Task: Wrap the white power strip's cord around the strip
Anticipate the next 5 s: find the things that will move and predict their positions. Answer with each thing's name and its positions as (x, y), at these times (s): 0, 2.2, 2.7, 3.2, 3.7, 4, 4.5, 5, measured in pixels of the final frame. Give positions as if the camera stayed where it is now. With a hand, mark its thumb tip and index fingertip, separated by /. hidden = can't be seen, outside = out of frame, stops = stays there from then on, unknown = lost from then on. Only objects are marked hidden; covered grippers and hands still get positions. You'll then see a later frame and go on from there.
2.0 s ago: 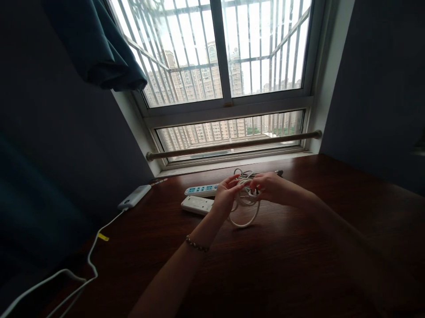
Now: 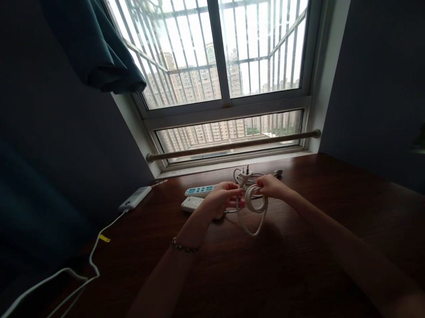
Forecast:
white power strip with cord: (195, 205) hidden hidden (207, 209) (204, 217) (204, 216) (220, 221) (223, 217)

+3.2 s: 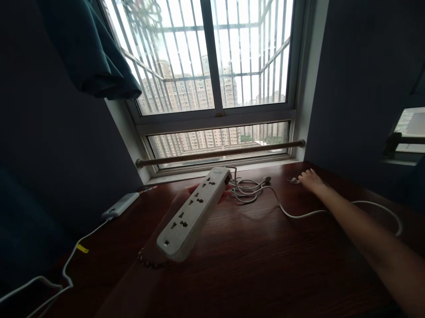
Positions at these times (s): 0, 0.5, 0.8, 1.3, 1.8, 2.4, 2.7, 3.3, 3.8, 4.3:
white power strip with cord: (195, 213) (193, 222) (192, 221) (206, 226) (209, 222) (218, 175) (204, 182) (226, 188) (244, 189) (219, 178)
left hand: (213, 181)/(228, 181) (204, 198)/(217, 187) (203, 206)/(215, 191) (215, 228)/(227, 201) (214, 224)/(222, 202) (223, 189)/(218, 175) (210, 173)/(210, 176) (221, 199)/(226, 181) (237, 205)/(234, 178) (219, 189)/(211, 168)
right hand: (300, 182)/(301, 181) (280, 199)/(287, 198) (307, 211)/(316, 213) (276, 210)/(263, 184) (227, 202)/(227, 195) (247, 164)/(246, 160) (243, 178)/(246, 182) (234, 192)/(235, 191) (240, 176)/(238, 181) (243, 201)/(243, 202)

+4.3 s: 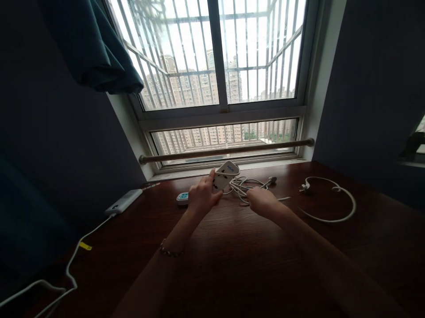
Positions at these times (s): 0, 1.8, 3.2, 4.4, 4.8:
white power strip with cord: (223, 178) (237, 183) (235, 186) (246, 183) (228, 180)
left hand: (223, 190)/(215, 168) (240, 196)/(230, 177) (234, 201)/(227, 182) (248, 205)/(235, 177) (233, 192)/(218, 176)
right hand: (249, 203)/(248, 205) (237, 193)/(240, 197) (251, 195)/(257, 198) (239, 184)/(235, 191) (244, 213)/(246, 213)

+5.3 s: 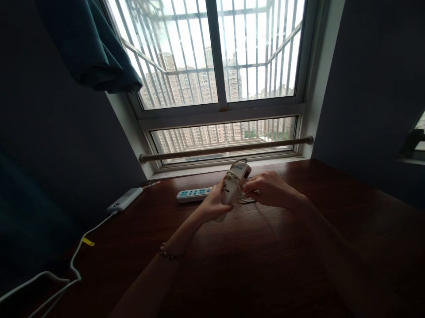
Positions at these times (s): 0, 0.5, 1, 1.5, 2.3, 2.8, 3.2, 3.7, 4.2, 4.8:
white power strip with cord: (233, 185) (236, 182) (249, 213) (262, 223) (217, 169) (220, 172) (223, 176) (219, 172) (251, 209) (243, 176)
left hand: (233, 206)/(225, 176) (232, 204)/(229, 182) (231, 215)/(245, 200) (238, 228)/(252, 199) (223, 183)/(220, 173) (217, 177)/(229, 178) (228, 183)/(228, 177) (223, 189)/(209, 168) (234, 201)/(245, 195) (238, 205)/(229, 169)
right hand: (249, 193)/(250, 196) (250, 200)/(254, 204) (247, 221)/(251, 204) (242, 186)/(250, 194) (241, 178)/(244, 181) (257, 168)/(264, 173) (251, 184)/(251, 189) (247, 193)/(251, 196) (250, 202)/(254, 200) (252, 175)/(257, 178)

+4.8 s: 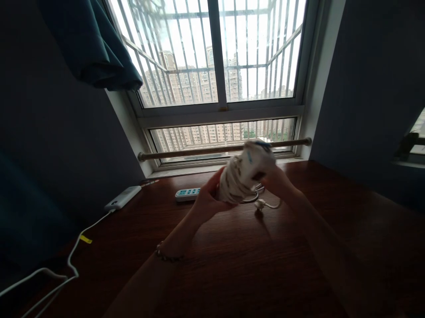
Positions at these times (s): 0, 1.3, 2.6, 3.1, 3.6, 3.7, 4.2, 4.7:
white power strip with cord: (242, 176) (232, 203) (230, 167) (215, 175) (230, 183) (230, 185) (238, 181) (217, 177)
left hand: (236, 203)/(228, 169) (237, 211)/(239, 200) (219, 196)/(218, 176) (210, 176)/(223, 179) (224, 182)/(238, 185) (224, 182)/(237, 184) (242, 195)/(243, 191) (215, 177)/(226, 177)
right hand: (251, 175)/(255, 178) (234, 185)/(240, 193) (238, 189)/(231, 187) (239, 185)/(238, 175) (246, 171)/(246, 178) (244, 172)/(248, 180) (257, 162)/(262, 176) (242, 182)/(242, 181)

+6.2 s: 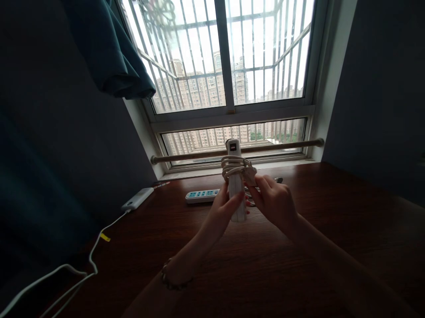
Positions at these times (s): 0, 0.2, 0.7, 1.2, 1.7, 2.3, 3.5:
left hand: (244, 193)/(243, 183) (237, 188)/(239, 177) (231, 187)/(240, 181) (248, 198)/(225, 170) (239, 193)/(227, 169) (249, 205)/(240, 176) (258, 212)/(236, 175)
right hand: (250, 185)/(254, 185) (247, 191)/(253, 190) (250, 197)/(256, 200) (255, 187)/(255, 183) (254, 196)/(254, 198) (254, 201)/(258, 203) (258, 193)/(258, 189)

